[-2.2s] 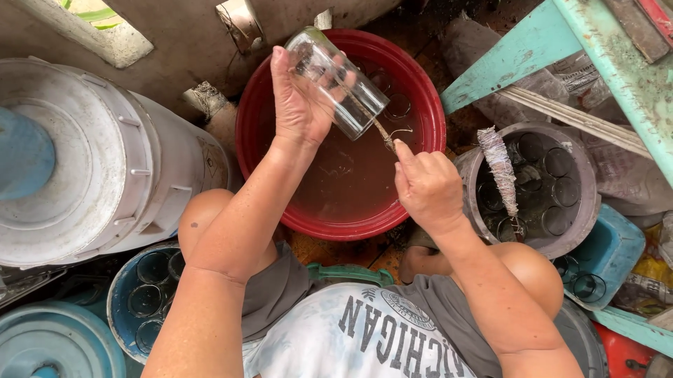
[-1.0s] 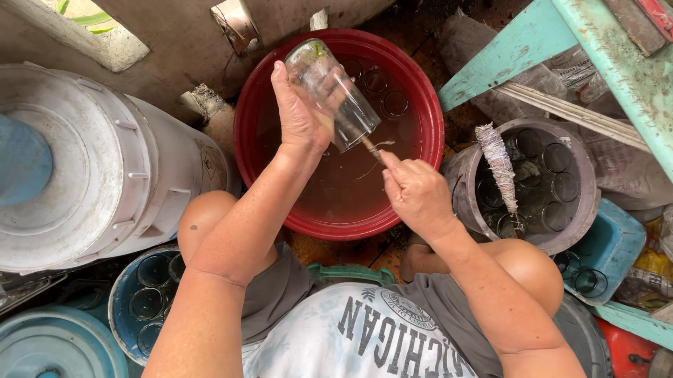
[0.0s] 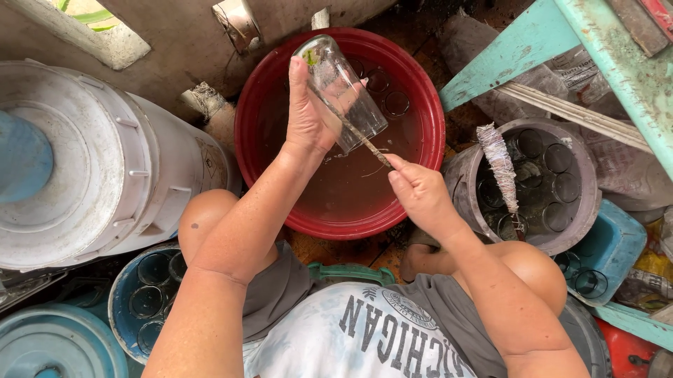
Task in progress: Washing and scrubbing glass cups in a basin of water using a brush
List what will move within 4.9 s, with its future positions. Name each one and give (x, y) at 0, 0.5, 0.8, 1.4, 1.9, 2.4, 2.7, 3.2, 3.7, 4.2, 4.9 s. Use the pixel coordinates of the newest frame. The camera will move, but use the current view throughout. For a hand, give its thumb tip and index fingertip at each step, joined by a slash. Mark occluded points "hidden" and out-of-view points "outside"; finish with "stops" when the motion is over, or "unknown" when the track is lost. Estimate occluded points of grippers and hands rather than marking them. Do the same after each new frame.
clear glass cup: (341, 93) (340, 86) (349, 86) (356, 86) (356, 90) (351, 84) (356, 87) (361, 92) (361, 92) (354, 94) (346, 94)
thin metal scraping rod: (363, 140) (371, 139) (372, 140) (381, 138) (382, 140) (379, 140) (383, 143) (385, 145) (382, 149) (377, 145) (371, 146)
left hand: (298, 58)/(319, 52) (312, 63)/(320, 49) (316, 63)/(320, 49) (347, 77)/(327, 46) (345, 79)/(323, 42) (339, 70)/(321, 47) (343, 73)/(326, 53) (350, 79)/(328, 51) (348, 80)/(334, 50) (337, 76)/(332, 52) (312, 64)/(329, 62)
right hand: (394, 175)/(386, 156) (397, 172)/(391, 185) (397, 175)/(389, 161) (404, 174)/(392, 179) (412, 175)/(396, 163) (410, 174)/(397, 161) (412, 174)/(398, 163) (408, 172)/(396, 160) (407, 176)/(389, 171) (406, 170)/(390, 164) (394, 175)/(390, 156)

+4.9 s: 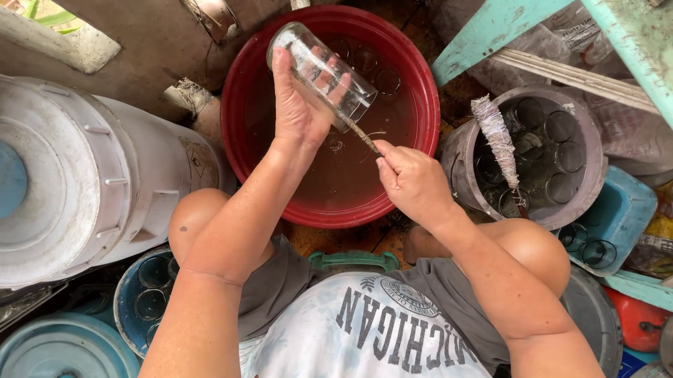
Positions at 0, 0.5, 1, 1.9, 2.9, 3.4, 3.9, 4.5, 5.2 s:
clear glass cup: (323, 77) (322, 80) (329, 92) (334, 96) (323, 92) (330, 93) (325, 93) (326, 94) (331, 95)
thin metal scraping rod: (356, 130) (360, 130) (371, 128) (364, 135) (360, 131) (355, 136) stops
left hand: (281, 47)/(302, 43) (283, 50)/(309, 58) (288, 58)/(323, 69) (300, 65)/(325, 74) (284, 64)/(322, 69) (294, 65)/(317, 75) (287, 64)/(321, 69) (286, 68)/(323, 72) (293, 61)/(322, 80)
right hand: (382, 159)/(378, 140) (377, 170)/(373, 136) (374, 163)/(376, 152) (370, 162)/(368, 150) (364, 158)/(360, 151) (370, 164)/(356, 158) (358, 170)/(357, 157) stops

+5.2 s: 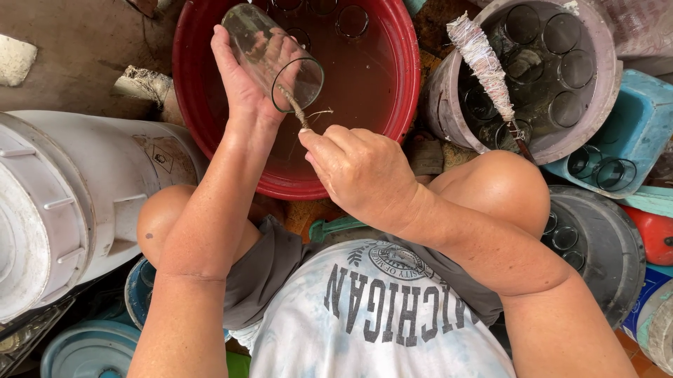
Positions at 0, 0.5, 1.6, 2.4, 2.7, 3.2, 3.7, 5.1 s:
clear glass cup: (273, 58) (264, 57) (274, 60) (270, 57) (275, 59) (262, 59) (279, 124) (281, 38)
thin metal scraping rod: (298, 111) (309, 97) (310, 105) (306, 100) (308, 98) (331, 105) (376, 86) hidden
left hand: (213, 26)/(259, 41) (209, 37)/(261, 31) (224, 32)/(264, 37) (225, 32)/(268, 34) (231, 32)/(267, 40) (217, 42)/(231, 57) (259, 107)/(243, 131) (302, 54)/outside
right hand: (316, 147)/(308, 132) (321, 131)/(316, 122) (321, 143)/(316, 126) (322, 135)/(316, 120) (324, 130)/(318, 116) (354, 132)/(349, 117) (392, 113)/(389, 104) (386, 110)/(399, 122)

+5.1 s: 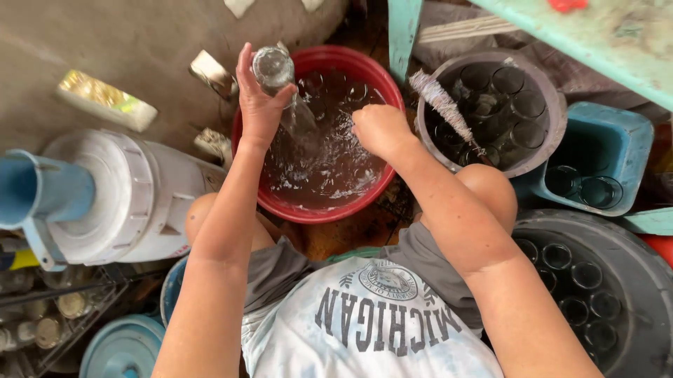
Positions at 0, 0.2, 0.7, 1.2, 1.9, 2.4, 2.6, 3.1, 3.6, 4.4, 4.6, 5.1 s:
clear glass cup: (277, 76) (282, 59) (283, 80) (266, 76) (259, 72) (258, 72) (258, 72) (266, 74) (272, 78) stops
thin metal scraping rod: hidden hidden (358, 69) (357, 32) (334, 93) (331, 99) (333, 95) (336, 96) (330, 98) (330, 100) (344, 95) (350, 82)
left hand: (292, 87)/(248, 47) (299, 81)/(255, 31) (305, 102)/(250, 53) (283, 90)/(249, 55) (278, 89)/(244, 52) (278, 90)/(244, 53) (278, 88)/(244, 53) (284, 93)/(252, 54) (289, 96)/(261, 58) stops
right hand: (356, 126)/(367, 135) (358, 121)/(368, 128) (371, 70)/(372, 74) (367, 74)/(366, 59) (365, 109)/(359, 99) (360, 114)/(357, 107) (365, 114)/(359, 106) (365, 115)/(361, 106) (361, 119)/(357, 108) (362, 119)/(357, 109) (379, 115)/(372, 105) (379, 107)/(377, 97)

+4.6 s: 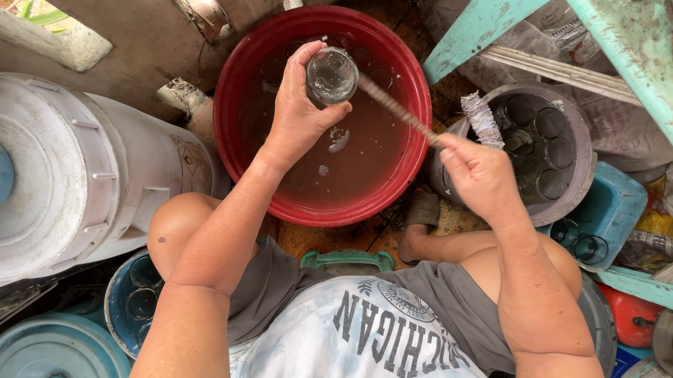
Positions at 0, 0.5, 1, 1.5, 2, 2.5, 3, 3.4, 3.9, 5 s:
clear glass cup: (331, 77) (336, 78) (335, 80) (322, 135) (306, 160) (308, 118) (306, 63) (294, 73) (281, 74) (302, 84)
thin metal scraping rod: (406, 116) (418, 102) (408, 111) (415, 121) (398, 135) (399, 160) (371, 126) (392, 112) (431, 115) outside
left hand: (347, 105)/(324, 46) (351, 107)/(328, 47) (348, 107)/(326, 52) (328, 152)/(319, 118) (310, 172)/(312, 156) (324, 119)/(292, 113) (304, 47)/(267, 26) (277, 55)/(247, 35) (266, 50)/(233, 38) (292, 65)/(261, 46)
right hand: (445, 155)/(437, 138) (449, 146)/(445, 130) (446, 153)/(437, 137) (447, 153)/(440, 145) (423, 155)/(421, 146) (412, 172)/(416, 176) (390, 145)/(387, 142) (418, 152)/(413, 145) (447, 164)/(440, 149) outside

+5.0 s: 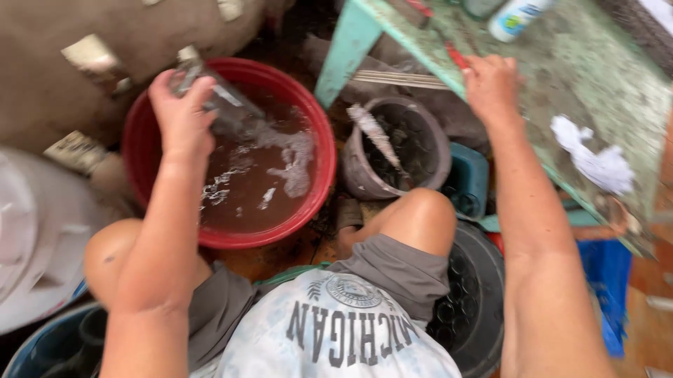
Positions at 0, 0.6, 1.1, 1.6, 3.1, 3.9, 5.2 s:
clear glass cup: (219, 97) (208, 89) (208, 96) (215, 99) (259, 105) (263, 114) (260, 120)
thin metal scraping rod: (470, 48) (496, 62) (488, 63) (488, 63) (488, 63) (488, 63) hidden
cloth-wrapped scrubbing brush: (376, 139) (376, 139) (377, 134) (374, 96) (298, 129) (309, 113) (291, 113)
left hand: (208, 79)/(176, 70) (160, 70)/(181, 67) (155, 73)/(184, 73) (184, 73)/(191, 77) (277, 135)/(249, 83) (279, 140)/(257, 86) (282, 144)/(258, 95)
right hand: (469, 70)/(467, 58) (465, 57)/(468, 45) (385, 160)/(394, 143) (389, 124)/(388, 111) (316, 125)/(308, 108) (324, 110)/(318, 98) (314, 119)/(308, 105)

